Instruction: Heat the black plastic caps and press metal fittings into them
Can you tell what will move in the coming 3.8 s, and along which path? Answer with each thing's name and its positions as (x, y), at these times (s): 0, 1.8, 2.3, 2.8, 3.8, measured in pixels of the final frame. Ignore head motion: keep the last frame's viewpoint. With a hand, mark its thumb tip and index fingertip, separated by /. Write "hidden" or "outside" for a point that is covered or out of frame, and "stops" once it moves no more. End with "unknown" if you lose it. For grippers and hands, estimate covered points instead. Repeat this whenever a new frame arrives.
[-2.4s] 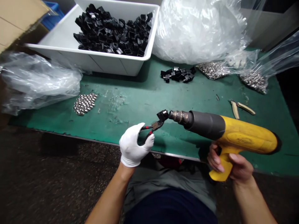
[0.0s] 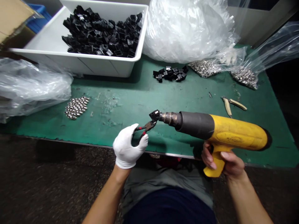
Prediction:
yellow heat gun: (220, 129) hidden (290, 134) stops
red and black pliers: (146, 128) (130, 146) (124, 153) (144, 150) (179, 147)
black plastic cap: (155, 115) (140, 131) (132, 138) (153, 134) (190, 129)
small metal fitting: (157, 113) (139, 125) (131, 133) (152, 129) (191, 123)
left hand: (145, 136)/(138, 126) (127, 152)/(138, 142) (118, 162)/(130, 148) unknown

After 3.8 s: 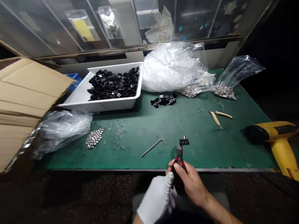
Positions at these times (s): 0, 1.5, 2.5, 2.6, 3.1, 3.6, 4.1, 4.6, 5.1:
red and black pliers: (179, 159) (197, 164) (203, 178) (202, 179) (200, 180) (200, 181) (198, 184) (201, 187) (205, 198)
black plastic cap: (185, 142) (181, 161) (176, 159) (176, 160) (180, 165) (180, 167) (180, 172) (181, 173) (186, 181)
small metal fitting: (185, 137) (177, 160) (172, 157) (172, 158) (176, 164) (176, 166) (178, 170) (180, 171) (184, 178)
metal hex key: (154, 147) (163, 164) (168, 161) (168, 162) (171, 166) (170, 169) (171, 171) (172, 172) (178, 180)
left hand: (171, 172)/(173, 185) (159, 173)/(160, 162) (166, 165)/(169, 171) (166, 166)/(169, 171) (167, 171)/(171, 170) (167, 173)/(169, 171) (168, 174)/(171, 173) (168, 174)/(171, 177) (172, 191)/(180, 196)
right hand: (176, 165)/(169, 167) (198, 169)/(197, 161) (204, 187)/(196, 171) (200, 188)/(193, 171) (200, 189)/(192, 181) (203, 190)/(195, 189) (204, 191)/(193, 200) (204, 197)/(198, 201) (205, 218)/(200, 206)

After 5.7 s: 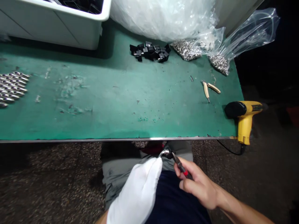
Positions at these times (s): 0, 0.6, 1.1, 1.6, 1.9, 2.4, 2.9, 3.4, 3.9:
red and black pliers: (182, 169) (179, 172) (175, 171) (172, 171) (175, 167) (183, 157) (185, 145) (185, 145) (180, 126)
black plastic cap: (169, 154) (170, 151) (167, 149) (166, 147) (166, 146) (170, 141) (171, 130) (167, 133) (166, 122)
small metal fitting: (167, 152) (167, 151) (164, 150) (163, 148) (163, 147) (167, 140) (168, 130) (164, 132) (163, 119)
metal hex key: (160, 155) (161, 154) (159, 153) (158, 152) (158, 150) (162, 142) (165, 131) (161, 132) hidden
left hand: (159, 166)/(160, 182) (158, 164)/(164, 177) (155, 163)/(163, 160) (159, 160)/(166, 166) (160, 158)/(166, 172) (161, 150)/(166, 150) (165, 136)/(167, 143) (158, 142)/(160, 137) (160, 123)/(142, 124)
right hand: (182, 185)/(181, 178) (177, 194)/(176, 183) (173, 193)/(172, 183) (168, 196)/(168, 183) (172, 187)/(172, 178) (184, 167)/(187, 165) (187, 155)/(187, 153) (188, 152)/(191, 151) (187, 135)/(189, 133)

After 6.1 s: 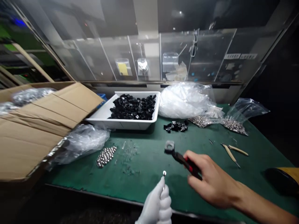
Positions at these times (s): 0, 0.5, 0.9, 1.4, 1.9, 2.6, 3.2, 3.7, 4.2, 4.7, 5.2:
yellow heat gun: (289, 178) (289, 178) (289, 178) (289, 178) (289, 178) (289, 178) (289, 178) (289, 178) (289, 178) outside (290, 185)
red and black pliers: (187, 164) (163, 128) (201, 171) (204, 182) (196, 191) (195, 184) (195, 184) (192, 182) (195, 192) (186, 181) (185, 179)
small metal fitting: (164, 173) (162, 176) (176, 178) (186, 172) (187, 174) (183, 173) (184, 174) (185, 166) (200, 174) (190, 164) (192, 166)
metal hex key: (164, 185) (161, 189) (172, 182) (183, 176) (167, 165) (166, 166) (166, 167) stops
left hand: (166, 177)/(160, 200) (165, 179)/(164, 191) (174, 187)/(176, 198) (182, 182)/(181, 173) (167, 168)/(164, 164) (167, 171)/(165, 166) (167, 172)/(166, 166) (172, 183)/(165, 166) (197, 198)/(192, 178) (193, 183)/(189, 189) (192, 185)/(186, 184)
right hand: (193, 178)/(193, 174) (162, 131)/(166, 126) (203, 180)/(199, 173) (211, 194)/(205, 184) (200, 193)/(195, 205) (197, 184)/(197, 197) (195, 183)/(197, 197) (192, 186)/(190, 195) (192, 211)/(190, 192) (291, 192)/outside unknown

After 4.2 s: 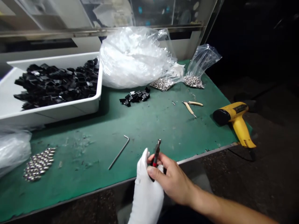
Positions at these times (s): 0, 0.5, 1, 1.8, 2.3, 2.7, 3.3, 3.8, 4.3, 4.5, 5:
yellow heat gun: (234, 113) (235, 112) (223, 122) (201, 141) stops
red and black pliers: (155, 159) (146, 153) (146, 151) (137, 146) stops
small metal fitting: (159, 141) (149, 136) (152, 136) (140, 130) stops
left hand: (158, 162)/(154, 147) (152, 153)/(152, 157) (151, 154)/(148, 155) (142, 146)/(135, 143) stops
right hand: (150, 180)/(148, 164) (223, 126)/(239, 114) unknown

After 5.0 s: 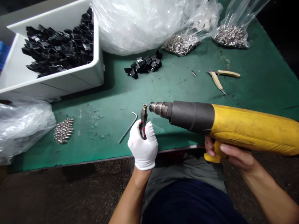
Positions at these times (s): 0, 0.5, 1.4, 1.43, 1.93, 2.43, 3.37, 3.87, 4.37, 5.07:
yellow heat gun: (226, 124) (226, 125) (227, 125) (227, 125) (226, 124) (226, 125) (222, 122) outside (290, 83) (290, 83)
red and black pliers: (143, 124) (143, 124) (143, 124) (143, 124) (144, 124) (143, 124) (140, 122) (150, 137) (160, 153) (161, 155)
small metal fitting: (145, 106) (145, 106) (145, 106) (145, 106) (145, 106) (145, 107) (141, 107) (150, 123) (158, 138) (158, 138)
right hand: (222, 146)/(210, 145) (222, 146)/(210, 144) (221, 145)/(210, 145) (222, 145)/(210, 145) (222, 145)/(209, 145) (222, 145)/(210, 144) (224, 147)/(209, 146) outside (293, 101)/outside (213, 82)/(225, 72)

